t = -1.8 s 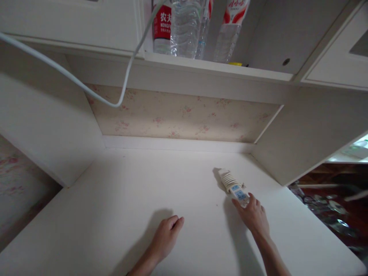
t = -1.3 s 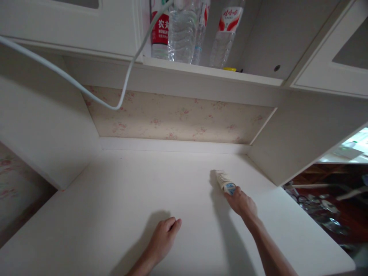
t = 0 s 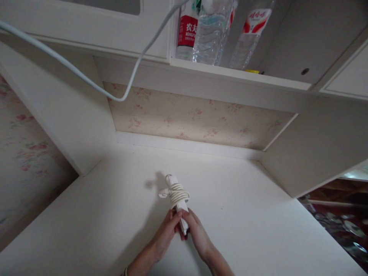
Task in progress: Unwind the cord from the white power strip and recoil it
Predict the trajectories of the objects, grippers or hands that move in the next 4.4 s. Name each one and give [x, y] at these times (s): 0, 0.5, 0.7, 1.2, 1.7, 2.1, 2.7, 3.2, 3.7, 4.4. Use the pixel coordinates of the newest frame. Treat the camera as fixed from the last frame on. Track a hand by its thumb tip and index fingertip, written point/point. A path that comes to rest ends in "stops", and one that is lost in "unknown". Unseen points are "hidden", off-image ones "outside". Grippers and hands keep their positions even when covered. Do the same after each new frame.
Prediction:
white power strip with cord: [179, 202] [173, 201] [173, 200] [172, 202] [183, 215] [165, 206] [156, 211] [149, 196] [158, 194] [164, 204]
left hand: [182, 211]/[186, 213] [179, 208]/[177, 201] [176, 209]/[176, 205] [173, 212]/[176, 210] [179, 234]/[186, 213] [165, 213]/[167, 210] [149, 217]/[153, 213] [144, 197]/[160, 200] [155, 201]/[170, 197] [155, 209]/[172, 214]
right hand: [184, 209]/[176, 218] [182, 193]/[180, 187] [187, 190]/[182, 194] [196, 192]/[190, 196] [201, 183]/[196, 186] [229, 172]/[225, 173] [256, 170]/[255, 170] [245, 182]/[245, 182] [212, 190]/[210, 189] [184, 212]/[187, 203]

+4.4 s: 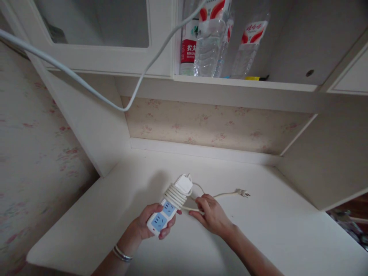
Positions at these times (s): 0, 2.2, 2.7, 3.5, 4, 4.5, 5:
white power strip with cord: [170, 204] [125, 185] [147, 222] [136, 203] [117, 160] [126, 205] [133, 196]
left hand: [162, 208]/[178, 215] [126, 188]/[128, 191] [128, 232]/[134, 231] [120, 212]/[132, 212] [126, 167]/[119, 169] [114, 210]/[122, 214] [118, 202]/[132, 190]
right hand: [190, 214]/[194, 206] [335, 173]/[330, 181] unknown

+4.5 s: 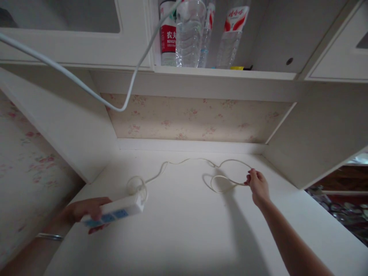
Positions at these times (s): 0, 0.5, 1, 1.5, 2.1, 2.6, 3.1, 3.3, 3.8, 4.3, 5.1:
white power strip with cord: [115, 212] [124, 200] [120, 193] [124, 193] stops
left hand: [102, 219]/[112, 221] [108, 209]/[123, 194] [149, 200]/[154, 193] [199, 195]/[193, 186] [195, 189]/[193, 184] [188, 191]/[189, 196] [188, 187]/[194, 185] [204, 182]/[196, 181] [211, 182]/[206, 176] [195, 182]/[196, 171] [183, 175]/[181, 165]
right hand: [251, 169]/[247, 173] [232, 180]/[230, 178] [215, 197]/[211, 196] [232, 187]/[224, 180] [244, 187]/[234, 178] [275, 186]/[263, 173] [259, 187]/[247, 181] [245, 196]/[233, 195] [231, 176]/[222, 176] [228, 177]/[229, 179] [235, 193]/[225, 191]

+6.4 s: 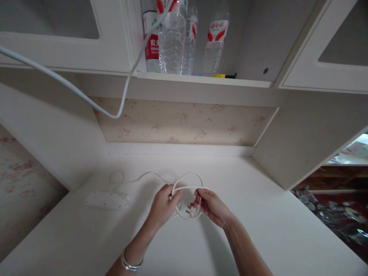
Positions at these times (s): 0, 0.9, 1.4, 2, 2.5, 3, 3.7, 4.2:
left hand: [179, 190]/[181, 188] [157, 186]/[155, 190] [154, 186]/[157, 192] [180, 199]/[182, 208] [182, 196]/[183, 211] [193, 209]/[194, 219] [182, 195]/[181, 190] [187, 196]/[190, 195]
right hand: [199, 188]/[195, 195] [253, 196]/[258, 205] [228, 186]/[225, 192] [187, 208]/[179, 195] [188, 210]/[180, 203] [188, 202]/[188, 196] [197, 214]/[194, 200] [201, 216]/[201, 206]

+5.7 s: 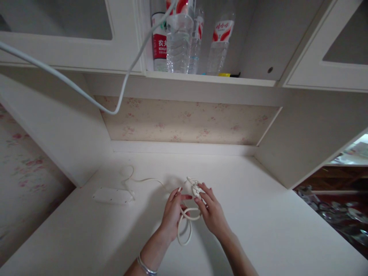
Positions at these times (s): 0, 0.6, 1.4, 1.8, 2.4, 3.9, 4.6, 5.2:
left hand: [184, 192]/[183, 188] [193, 200]/[189, 193] [190, 228]/[192, 239] [172, 184]/[172, 193] [203, 204]/[204, 216] [181, 191]/[182, 196] [193, 190]/[196, 197] [186, 200]/[191, 202]
right hand: [198, 201]/[193, 197] [206, 194]/[204, 190] [253, 152]/[251, 158] [227, 167]/[221, 171] [192, 181]/[191, 193] [200, 200]/[196, 204] unknown

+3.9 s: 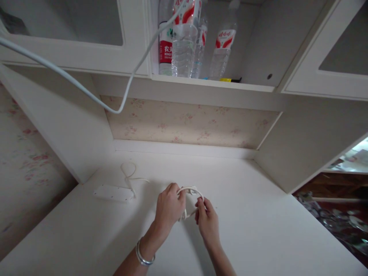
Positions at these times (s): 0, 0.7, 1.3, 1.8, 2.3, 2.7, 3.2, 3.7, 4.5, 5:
white power strip with cord: [114, 193] [115, 192] [113, 192] [114, 194] [113, 199] [116, 200] [118, 199] [119, 199] [127, 202] [125, 203]
left hand: [181, 190]/[180, 195] [192, 189]/[195, 197] [185, 199]/[189, 202] [162, 206]/[156, 213] [174, 179]/[178, 185] [188, 204]/[191, 202] [183, 198]/[185, 195] [185, 192]/[187, 192] [185, 188]/[195, 201] [177, 203]/[178, 208]

